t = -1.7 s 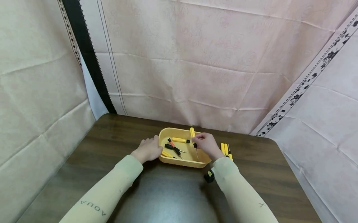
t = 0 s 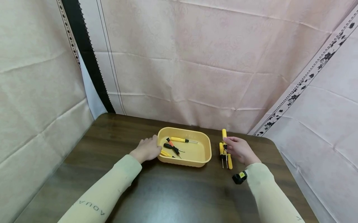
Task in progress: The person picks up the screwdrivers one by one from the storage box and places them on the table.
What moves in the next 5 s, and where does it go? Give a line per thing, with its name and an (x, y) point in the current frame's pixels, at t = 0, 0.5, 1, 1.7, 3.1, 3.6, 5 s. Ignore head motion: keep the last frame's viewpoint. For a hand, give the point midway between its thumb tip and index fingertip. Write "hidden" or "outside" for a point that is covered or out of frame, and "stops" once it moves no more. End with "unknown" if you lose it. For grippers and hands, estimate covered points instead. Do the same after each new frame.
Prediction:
yellow screwdriver with black collar: (225, 141) (232, 147) (235, 152) (233, 153) stops
right hand: (223, 139) (230, 145) (233, 151) (231, 153) stops

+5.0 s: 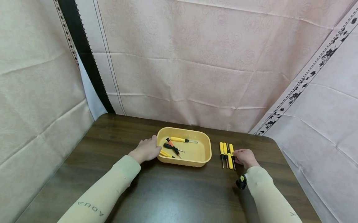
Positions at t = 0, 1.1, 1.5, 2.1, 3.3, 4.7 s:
right hand: (232, 154) (232, 153) (234, 148) (228, 138) (207, 134) (183, 142)

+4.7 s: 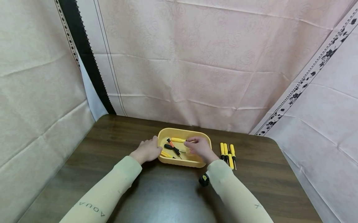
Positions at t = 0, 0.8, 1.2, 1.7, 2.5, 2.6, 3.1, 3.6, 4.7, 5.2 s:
orange and black screwdriver: (173, 147) (173, 147) (173, 147) (173, 147) (177, 145) (177, 144) (185, 141) (197, 140) (228, 143) (233, 146)
right hand: (184, 142) (177, 149) (176, 150) (175, 151) (176, 148) (177, 147) (184, 144) (196, 140) (228, 144) (232, 148)

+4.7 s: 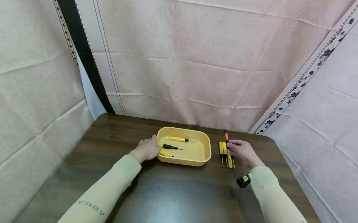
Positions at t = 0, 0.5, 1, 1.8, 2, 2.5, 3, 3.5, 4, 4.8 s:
orange and black screwdriver: (227, 142) (232, 145) (237, 150) (236, 153) stops
right hand: (227, 143) (231, 147) (236, 152) stops

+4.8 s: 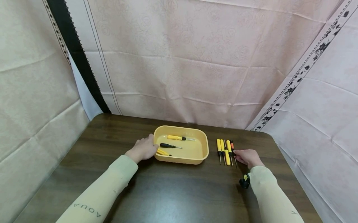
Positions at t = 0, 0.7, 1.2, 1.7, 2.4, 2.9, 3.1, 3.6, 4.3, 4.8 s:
right hand: (234, 152) (235, 141) (219, 131) (203, 128) (174, 140) (170, 144) (168, 144) (167, 146) (171, 148) (172, 147)

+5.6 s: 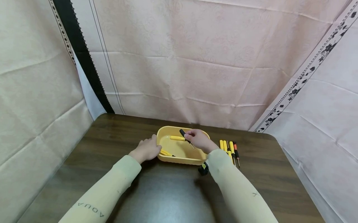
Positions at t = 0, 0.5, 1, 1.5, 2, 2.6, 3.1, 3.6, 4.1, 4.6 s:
small black screwdriver: (184, 134) (202, 132) (223, 134) (236, 139) (241, 146) stops
right hand: (184, 136) (200, 132) (222, 134) (236, 140) (240, 148) (239, 150) stops

